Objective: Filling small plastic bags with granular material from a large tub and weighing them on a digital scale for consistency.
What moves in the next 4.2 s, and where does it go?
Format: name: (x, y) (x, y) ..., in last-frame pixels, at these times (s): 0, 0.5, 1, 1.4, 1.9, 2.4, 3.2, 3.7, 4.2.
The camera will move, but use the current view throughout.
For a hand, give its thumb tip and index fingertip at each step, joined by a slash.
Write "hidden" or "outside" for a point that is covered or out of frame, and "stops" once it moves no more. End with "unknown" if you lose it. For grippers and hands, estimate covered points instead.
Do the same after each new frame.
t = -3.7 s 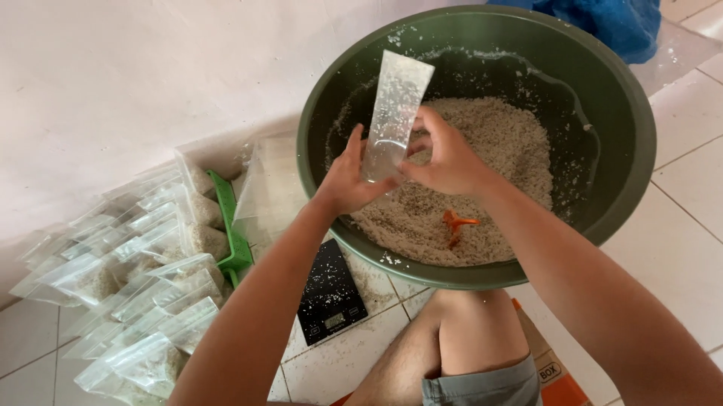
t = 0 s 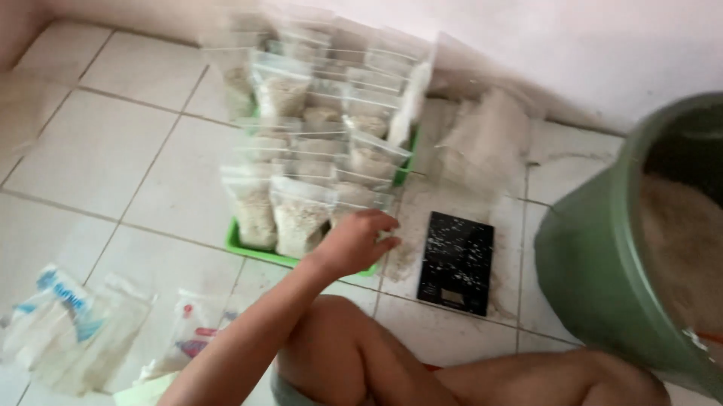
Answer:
clear zip bag: hidden hidden hidden (459, 158) (477, 190) (497, 282) (478, 290) (469, 304) (485, 304)
left hand: (391, 237)/(393, 224) (463, 185)/(458, 175) (468, 175)/(449, 153) (444, 178)/(425, 169) (442, 198)/(437, 193) (481, 292)/(471, 257) (497, 314)/(459, 261) (486, 316)/(451, 269) (509, 327)/(473, 283)

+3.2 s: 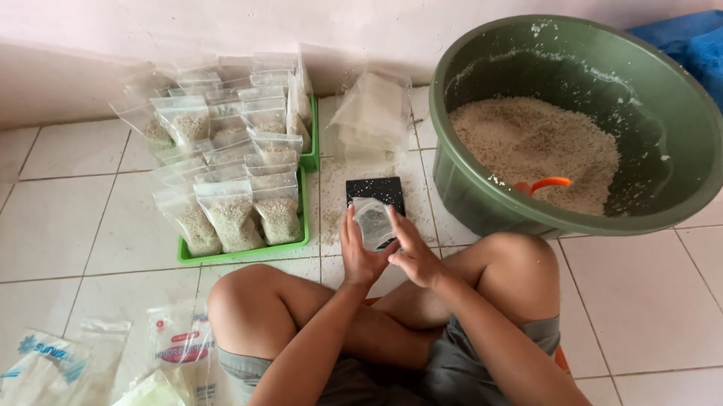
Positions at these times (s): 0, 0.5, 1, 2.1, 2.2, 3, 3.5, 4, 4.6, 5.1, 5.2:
clear zip bag: (373, 223) (364, 233) (375, 229) (374, 234) (372, 236) (390, 265) (339, 264) (344, 294) (370, 300) (380, 292) (400, 260)
left hand: (399, 241)/(354, 207) (389, 243)/(347, 214) (401, 242)/(359, 214) (371, 220)/(369, 208) (368, 219)/(365, 201) (369, 226)/(379, 209) (346, 211)/(352, 224) (367, 233)/(367, 238) (378, 273)/(381, 267) (381, 251)/(385, 248) (373, 220)/(375, 219)
right hand: (389, 257)/(385, 206) (373, 245)/(368, 226) (398, 219)/(392, 216) (374, 222)/(382, 193) (371, 227)/(385, 185) (373, 220)/(379, 210) (396, 227)/(401, 228) (385, 270)/(393, 266) (393, 267)/(405, 261) (391, 238)/(384, 218) (409, 224)/(395, 184)

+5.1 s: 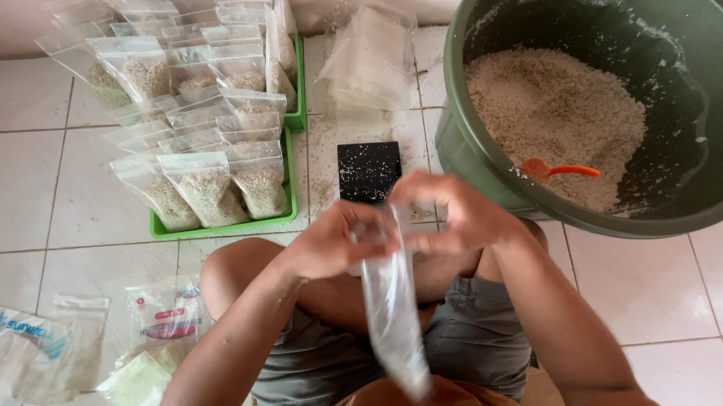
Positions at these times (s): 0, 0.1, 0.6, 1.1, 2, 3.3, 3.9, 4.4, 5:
clear zip bag: (394, 302) (416, 258) (397, 189) (404, 191) (384, 214) (531, 105) (530, 93) (526, 93) (524, 93)
orange plastic scoop: (552, 170) (552, 170) (552, 170) (552, 170) (552, 170) (535, 172) (542, 168) (562, 153) (612, 87)
left hand: (395, 251)/(399, 247) (383, 209)/(385, 207) (361, 188)/(355, 187) (362, 228)/(350, 182) (408, 258)/(387, 207) (531, 151)/(541, 51) (540, 144)/(529, 45) (537, 140)/(515, 53) (535, 134)/(497, 32)
right hand: (407, 236)/(398, 209) (428, 216)/(410, 162) (434, 202)/(437, 186) (440, 200)/(446, 186) (411, 218)/(412, 203) (548, 173)/(560, 169) (549, 171)/(554, 178) (578, 148)/(572, 163) (645, 104)/(627, 93)

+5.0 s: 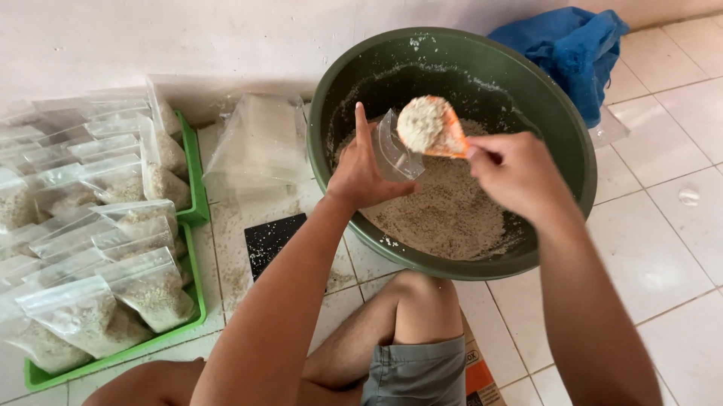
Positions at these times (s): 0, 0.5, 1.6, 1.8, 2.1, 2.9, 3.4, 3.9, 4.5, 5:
orange plastic scoop: (454, 141) (426, 148) (452, 186) (480, 155) (452, 137) (464, 146) (423, 205) (481, 140) (432, 148) (468, 127)
left hand: (415, 185)/(358, 107) (411, 189)/(361, 110) (412, 185)/(378, 120) (417, 187)/(377, 115) (414, 186)/(363, 110) stops
right hand: (476, 154)/(464, 145) (447, 169)/(447, 153) (463, 188)/(462, 194) (497, 165)/(488, 166) (469, 154)/(462, 150) (479, 161)/(475, 161) (429, 200)/(433, 204) (499, 155)/(490, 152) (452, 174)/(454, 159) (478, 149)/(479, 156)

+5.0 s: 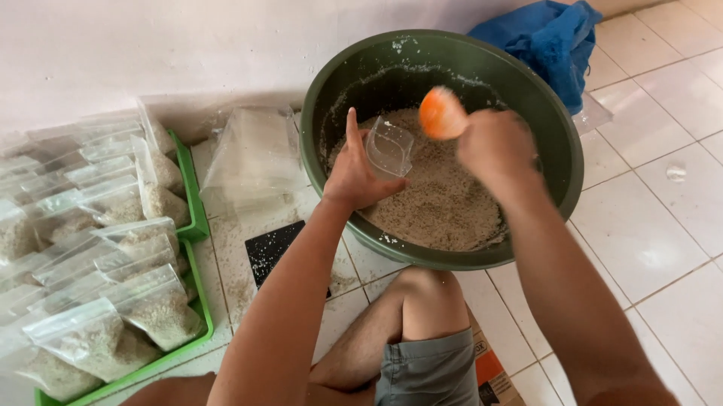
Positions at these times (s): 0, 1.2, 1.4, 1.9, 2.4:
orange plastic scoop: (455, 122) (443, 130) (432, 143) (443, 114) (410, 195)
right hand: (466, 142)/(468, 149) (464, 142)/(457, 139) (443, 154)/(442, 157) (464, 134)/(471, 135) (423, 197)/(434, 205)

